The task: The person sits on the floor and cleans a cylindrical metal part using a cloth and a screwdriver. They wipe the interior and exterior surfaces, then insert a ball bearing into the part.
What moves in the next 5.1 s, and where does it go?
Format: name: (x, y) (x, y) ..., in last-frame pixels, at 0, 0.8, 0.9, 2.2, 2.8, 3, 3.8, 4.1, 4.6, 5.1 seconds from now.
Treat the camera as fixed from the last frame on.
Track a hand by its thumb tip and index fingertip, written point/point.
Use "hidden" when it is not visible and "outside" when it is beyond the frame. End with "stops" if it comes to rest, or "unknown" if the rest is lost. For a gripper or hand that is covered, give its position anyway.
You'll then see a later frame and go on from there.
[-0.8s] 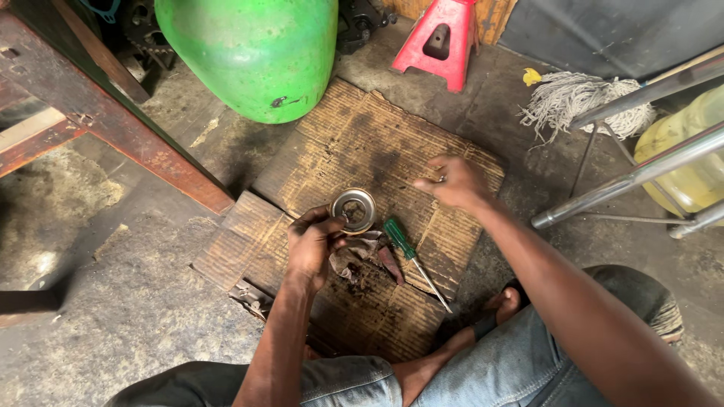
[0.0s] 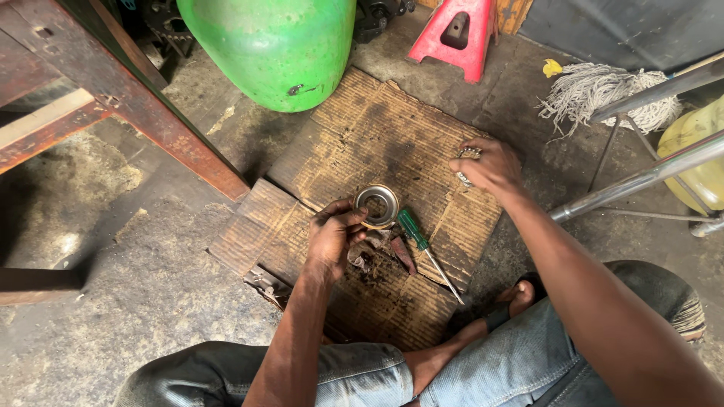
cylindrical metal housing: (377, 206) (387, 211) (390, 214) (394, 218) (381, 225) (385, 223) (382, 221) (375, 216) (382, 217) (384, 222)
ball bearing cage ring: (467, 165) (400, 195) (398, 186) (397, 214) (378, 223) (384, 228) (382, 219) (375, 215) (382, 216) (384, 222)
small metal inner ring: hidden (468, 178) (468, 178) (468, 178) (468, 178) (468, 178) (468, 178) (468, 178) (464, 168) (379, 222)
left hand: (365, 212)/(362, 204) (373, 210)/(379, 205) (371, 209)/(378, 206) (381, 217)/(385, 213) (354, 207)/(383, 206) (357, 207)/(387, 208) (377, 221)/(384, 203) (348, 195)/(373, 197) (338, 189)/(377, 198) (357, 202)/(382, 202)
right hand: (456, 169)/(461, 148) (402, 218)/(394, 168) (395, 203)/(397, 169) (399, 249)/(386, 187) (395, 225)/(376, 195) (398, 206)/(384, 196) (395, 215)/(385, 194) (459, 183)/(464, 158) (454, 184)/(458, 157) (393, 230)/(380, 189)

